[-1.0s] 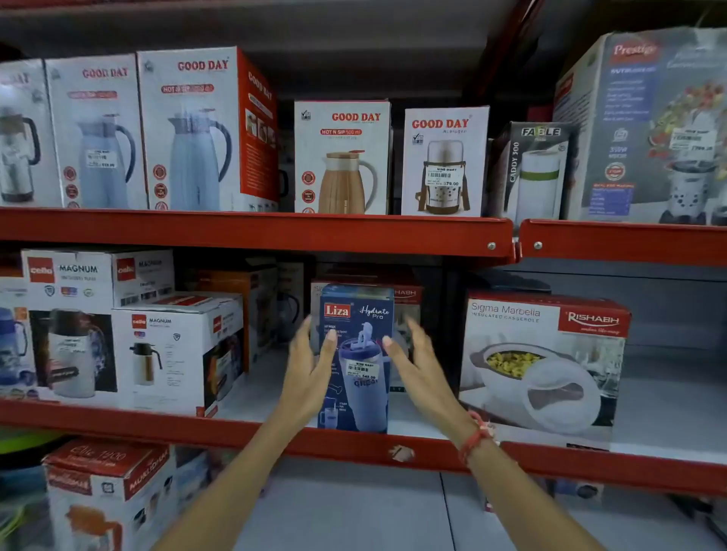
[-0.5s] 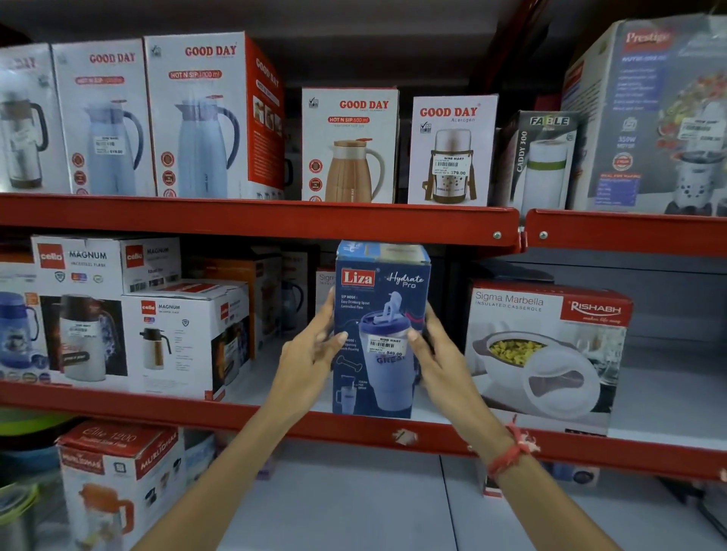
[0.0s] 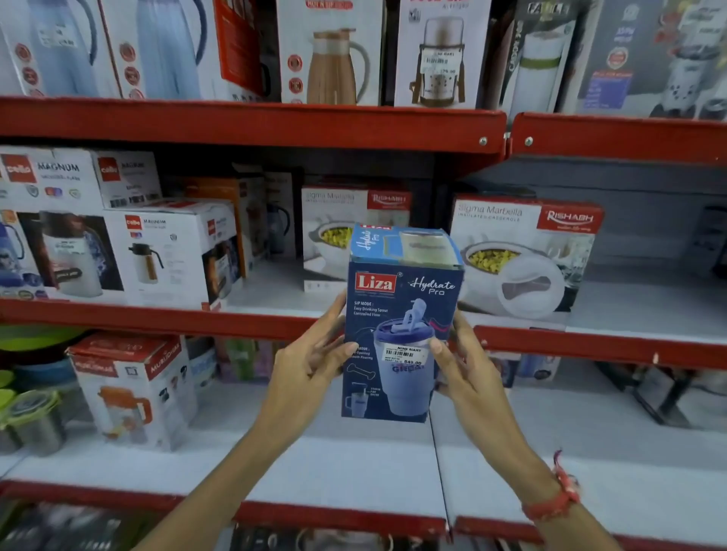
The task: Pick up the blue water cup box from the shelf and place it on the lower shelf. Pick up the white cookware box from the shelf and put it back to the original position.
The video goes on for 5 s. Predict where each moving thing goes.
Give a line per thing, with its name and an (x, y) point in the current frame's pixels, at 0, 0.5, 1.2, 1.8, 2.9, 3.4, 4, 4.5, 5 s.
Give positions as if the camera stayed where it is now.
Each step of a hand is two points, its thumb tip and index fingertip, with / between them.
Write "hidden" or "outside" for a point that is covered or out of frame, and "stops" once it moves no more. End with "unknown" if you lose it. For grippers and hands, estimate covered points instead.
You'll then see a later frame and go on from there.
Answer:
blue Liza water cup box: (399, 327) (414, 426) stops
white Rishabh casserole box: (523, 261) (523, 261) (523, 261) (523, 261) (449, 247) (415, 265) (357, 253) (352, 257) (351, 256)
left hand: (353, 347)/(343, 292) (382, 447)/(379, 412) (384, 457)/(377, 418) (454, 271)/(433, 250) (369, 263)/(368, 238) (321, 290)/(320, 259) (304, 259)/(300, 241) (299, 269)/(297, 248) (294, 296)/(293, 282)
right hand: (432, 341)/(438, 298) (446, 440)/(446, 410) (473, 455)/(456, 421) (545, 274)/(594, 253) (513, 270)/(533, 236) (488, 289)/(512, 246) (399, 269)/(418, 246) (396, 273)/(415, 251) (423, 315)/(425, 299)

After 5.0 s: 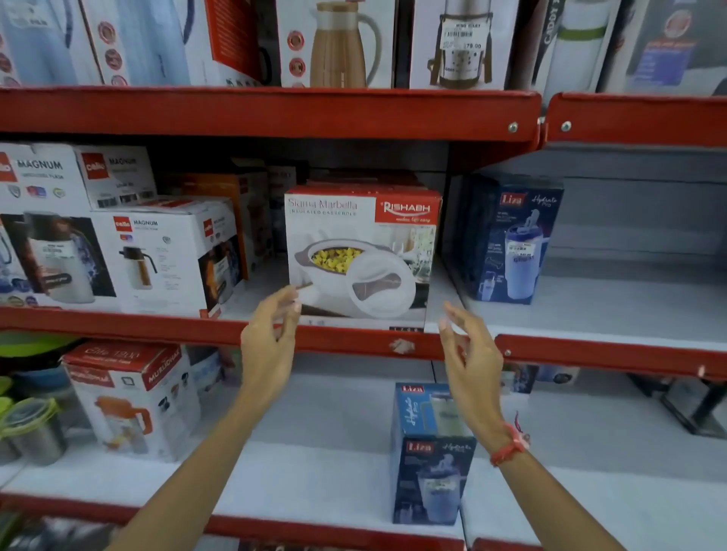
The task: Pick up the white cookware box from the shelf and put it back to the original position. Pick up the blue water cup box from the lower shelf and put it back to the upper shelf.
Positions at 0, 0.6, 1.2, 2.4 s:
blue Liza water cup box: (432, 457) (433, 457) (450, 442) (580, 248)
left hand: (298, 304)/(297, 287) (405, 471)/(401, 431) (398, 412)/(396, 357) (558, 233)/(543, 179)
right hand: (442, 325)/(444, 306) (460, 478)/(460, 452) (501, 421)/(493, 397) (638, 237)/(639, 219)

